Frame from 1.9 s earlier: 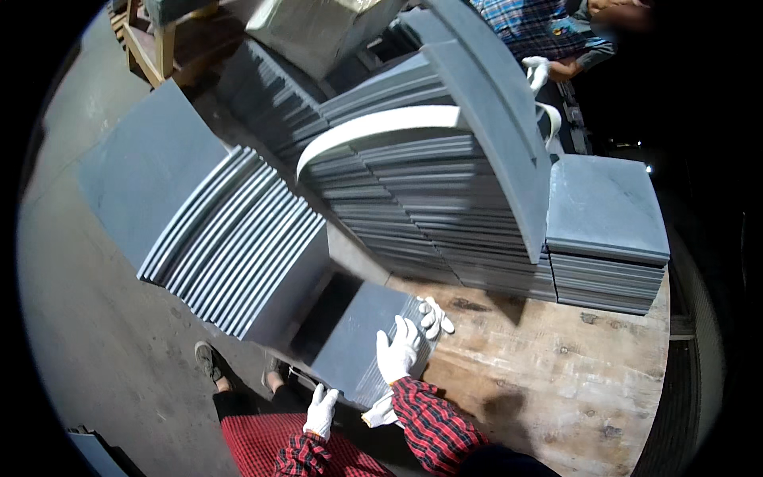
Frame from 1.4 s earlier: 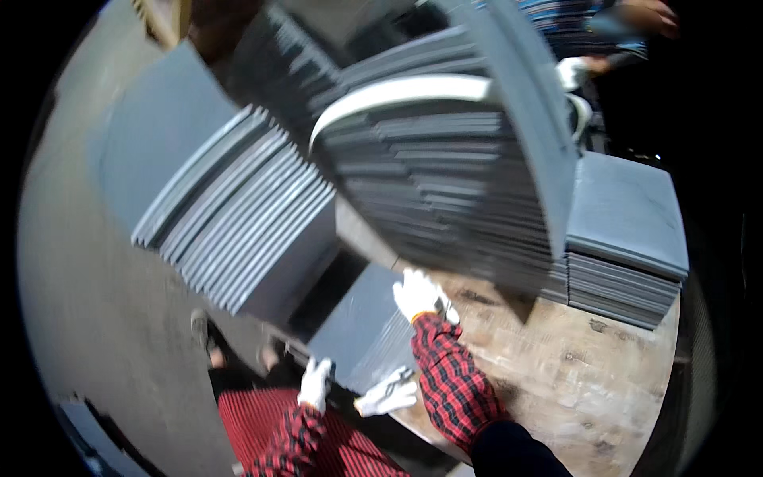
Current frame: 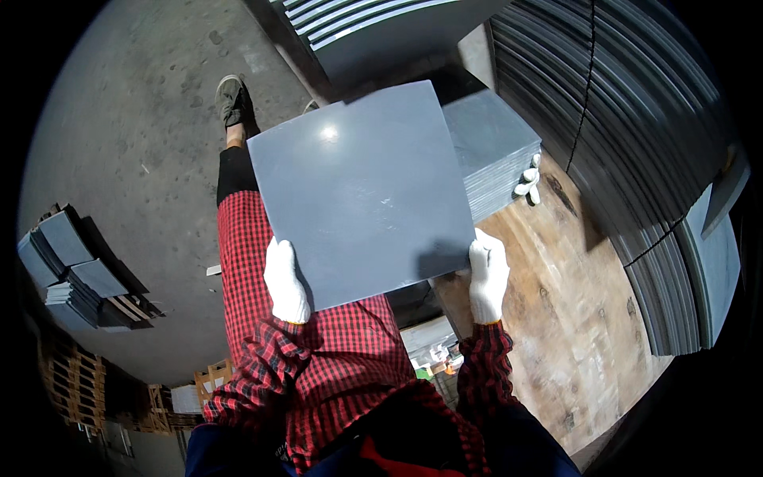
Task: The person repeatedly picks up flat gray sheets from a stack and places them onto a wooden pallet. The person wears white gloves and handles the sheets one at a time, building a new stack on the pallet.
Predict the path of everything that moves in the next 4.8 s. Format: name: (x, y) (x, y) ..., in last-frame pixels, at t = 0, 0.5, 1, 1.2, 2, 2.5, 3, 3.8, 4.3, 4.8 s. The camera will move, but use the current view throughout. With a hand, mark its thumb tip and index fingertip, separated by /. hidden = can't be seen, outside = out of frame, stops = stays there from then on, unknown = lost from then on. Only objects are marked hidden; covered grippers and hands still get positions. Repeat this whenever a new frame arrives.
square gray stone tile: (362, 193) (340, 195) (359, 278) (349, 335) hidden hidden hidden hidden hidden hidden
left hand: (283, 243)/(285, 227) (258, 240)/(271, 229) (230, 337)/(228, 302) (203, 412)/(188, 371) unknown
right hand: (477, 245)/(473, 234) (437, 267)/(450, 241) (490, 334)/(482, 310) (497, 344)/(482, 327) outside/(213, 420) unknown

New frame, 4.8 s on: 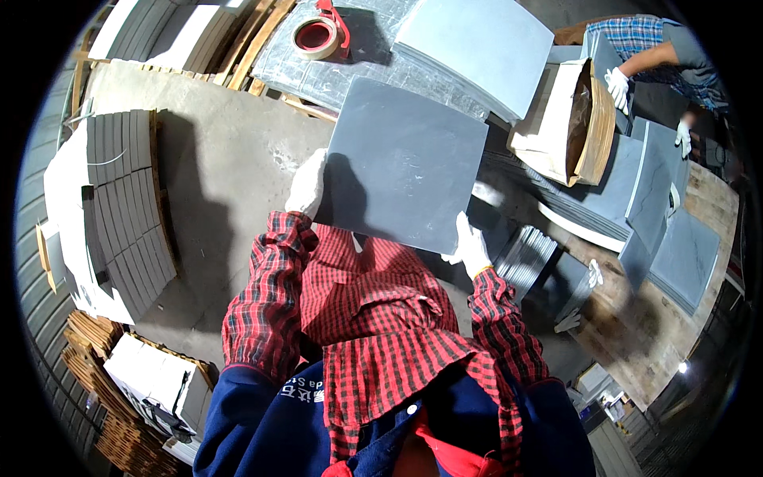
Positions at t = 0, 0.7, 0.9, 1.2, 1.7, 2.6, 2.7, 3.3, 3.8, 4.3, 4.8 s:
square gray stone tile: (404, 165) (401, 157) (407, 160) (410, 161) (406, 164) (409, 159) (410, 154) (413, 149) (419, 199) (439, 288) (481, 358)
left hand: (320, 157)/(332, 156) (319, 187)/(335, 189) (324, 188)/(337, 191) (324, 193)/(338, 194) (326, 198)/(338, 198) (331, 198)/(342, 200) (333, 196)/(342, 199) (331, 182)/(340, 190) (327, 200)/(326, 201) (372, 271)/(362, 265) (461, 358)/(446, 338)
right hand: (446, 234)/(452, 225) (466, 197)/(442, 214) (473, 193)/(451, 209) (475, 184)/(466, 180) (485, 176)/(458, 174) (464, 199)/(469, 184) (457, 189)/(469, 182) (484, 170)/(464, 180) (480, 249)/(445, 253) (468, 343)/(450, 325) (478, 387)/(473, 373)

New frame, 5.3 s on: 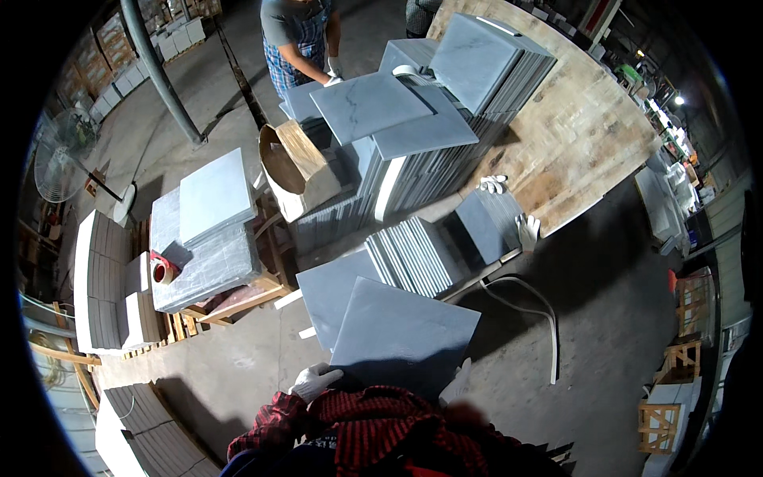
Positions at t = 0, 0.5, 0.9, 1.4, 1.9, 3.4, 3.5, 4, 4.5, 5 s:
square gray stone tile: (399, 342) (421, 326) (455, 286) (451, 260) (429, 265) (428, 255) (428, 256) (440, 246) stops
left hand: (341, 373)/(338, 372) (375, 318)/(370, 312) (416, 281)/(410, 282) (408, 277)/(410, 281) (352, 289)/(349, 288) (372, 251)/(385, 265) (385, 252)/(391, 263) (419, 264)/(411, 262) stops
right hand: (474, 369)/(453, 372) (498, 362)/(479, 369) (518, 296)/(503, 307) (494, 242)/(487, 252) (468, 254)/(478, 253) (456, 247)/(449, 249) (456, 248)/(450, 250) (468, 219)/(459, 218) (430, 135)/(419, 125) (447, 171)/(435, 164)

